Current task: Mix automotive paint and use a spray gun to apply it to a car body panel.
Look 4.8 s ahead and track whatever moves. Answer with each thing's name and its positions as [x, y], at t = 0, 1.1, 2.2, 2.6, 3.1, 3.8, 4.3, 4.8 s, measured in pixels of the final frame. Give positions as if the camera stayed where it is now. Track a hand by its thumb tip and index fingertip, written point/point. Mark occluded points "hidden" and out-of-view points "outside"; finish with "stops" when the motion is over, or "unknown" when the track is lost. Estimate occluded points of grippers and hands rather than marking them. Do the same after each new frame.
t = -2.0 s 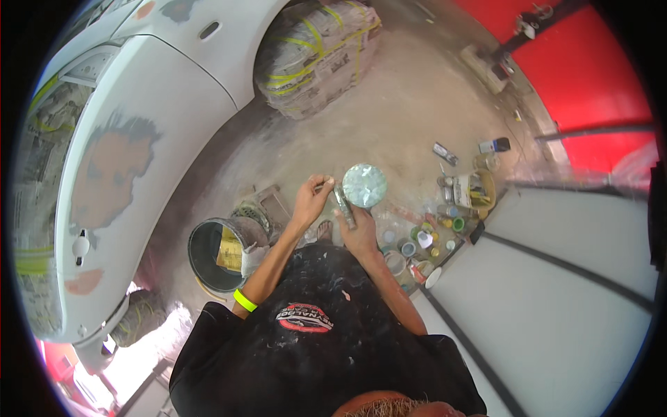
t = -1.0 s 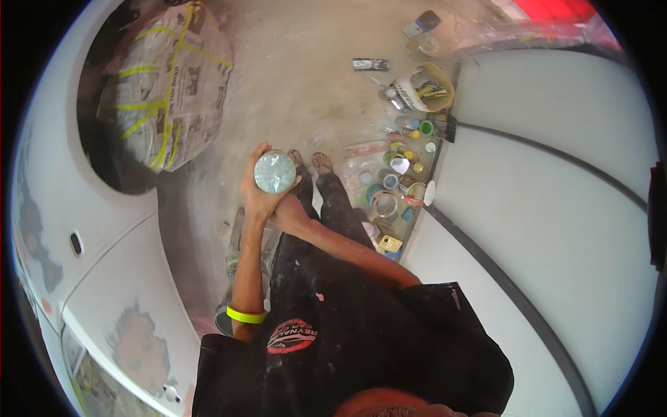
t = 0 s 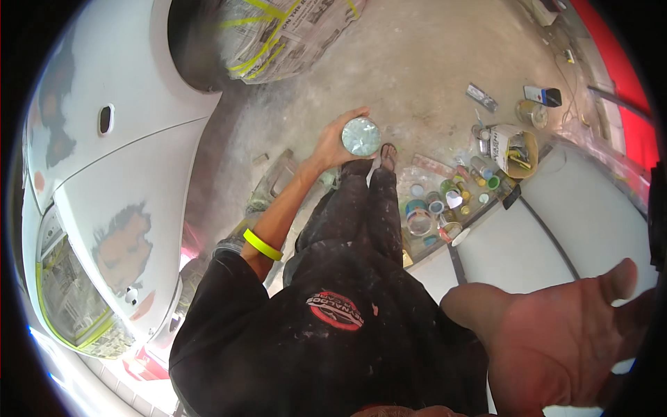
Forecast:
spray gun with pale green cup and air hose: [361, 139] [343, 145] [321, 116] [307, 97] [293, 84] [295, 79] stops
left hand: [373, 155]/[365, 109] [357, 158]/[348, 116] [340, 129]/[318, 99] [324, 107]/[300, 97] [308, 85]/[299, 89] [309, 77]/[296, 83] [311, 81]/[304, 84] [323, 96]/[298, 101]

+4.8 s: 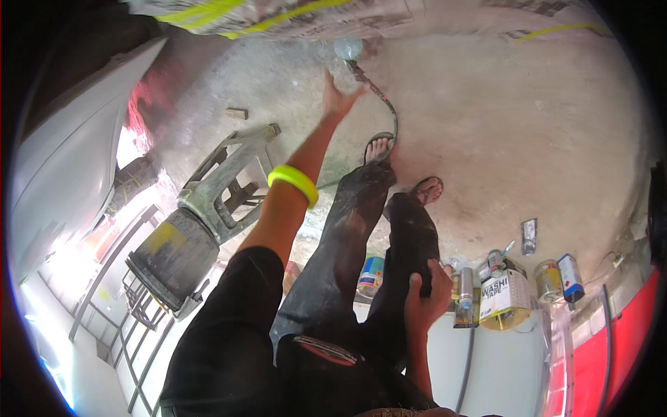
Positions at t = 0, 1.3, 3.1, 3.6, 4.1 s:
left hand: [373, 95]/[334, 73] [414, 248]/[401, 227] unknown
right hand: [420, 275]/[436, 265] [491, 324]/[485, 315] unknown

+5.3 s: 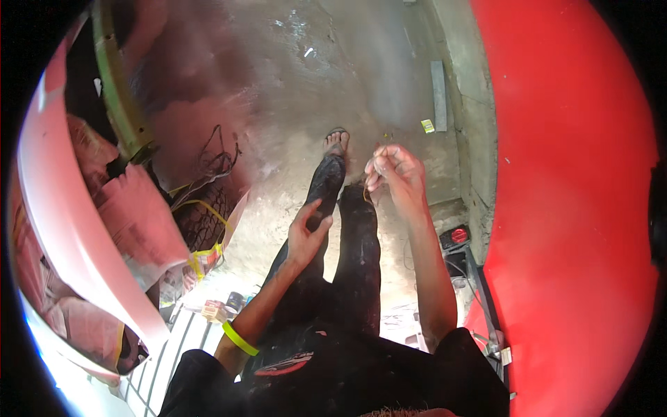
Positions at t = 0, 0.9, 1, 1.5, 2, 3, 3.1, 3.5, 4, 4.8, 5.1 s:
thin piece of wire: [367, 191] [288, 382] [292, 390] [256, 372] [225, 363] hidden hidden hidden hidden hidden [262, 296]
left hand: [332, 221]/[319, 202] [257, 374]/[267, 378] [267, 385]/[276, 389] [256, 371]/[264, 369] [225, 365]/[230, 365] [218, 331]/[214, 315] [215, 328]/[212, 314] [204, 318]/[202, 309] [206, 315]/[202, 303] [199, 254]/[190, 245] [197, 228]/[184, 220]
right hand: [379, 157]/[375, 158] [302, 383]/[309, 379] [309, 391]/[316, 390] [253, 379]/[257, 373] [223, 363]/[226, 363] [210, 324]/[212, 325] [212, 327]/[214, 327] [223, 332]/[223, 332] [228, 335]/[227, 334] [241, 296]/[244, 295] [248, 283]/[251, 283]

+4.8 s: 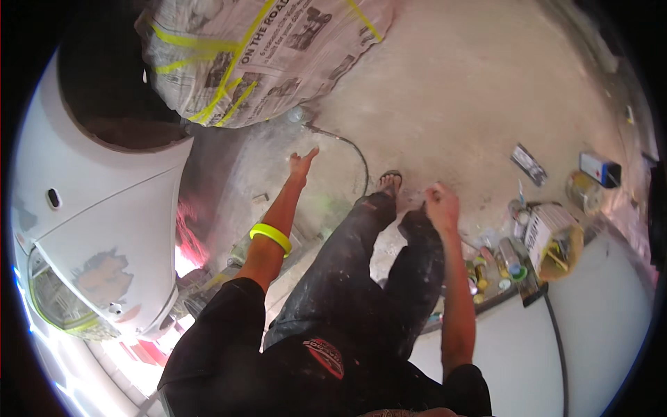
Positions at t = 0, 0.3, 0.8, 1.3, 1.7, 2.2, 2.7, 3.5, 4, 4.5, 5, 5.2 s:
spray gun with pale green cup and air hose: [300, 116] [297, 117] [295, 112] [415, 114] [434, 134] [429, 129] [431, 133] [429, 137] stops
thin piece of wire: hidden [473, 172] [459, 153] [439, 130] [433, 139] stops
left hand: [317, 147]/[297, 154] [310, 120]/[286, 126] [311, 108]/[303, 106] [418, 141]/[420, 110] [431, 162]/[439, 131] [425, 147]/[426, 119] [427, 148]/[429, 122] [425, 151]/[430, 126] [423, 152]/[428, 128] stops
right hand: [427, 190]/[431, 192] [435, 155]/[441, 155] [419, 137]/[426, 141] [436, 127]/[437, 129] [433, 140]/[437, 139] [433, 143]/[436, 146] [433, 143]/[436, 147] [430, 145]/[433, 147] [428, 147]/[433, 149] [426, 145]/[429, 148] stops

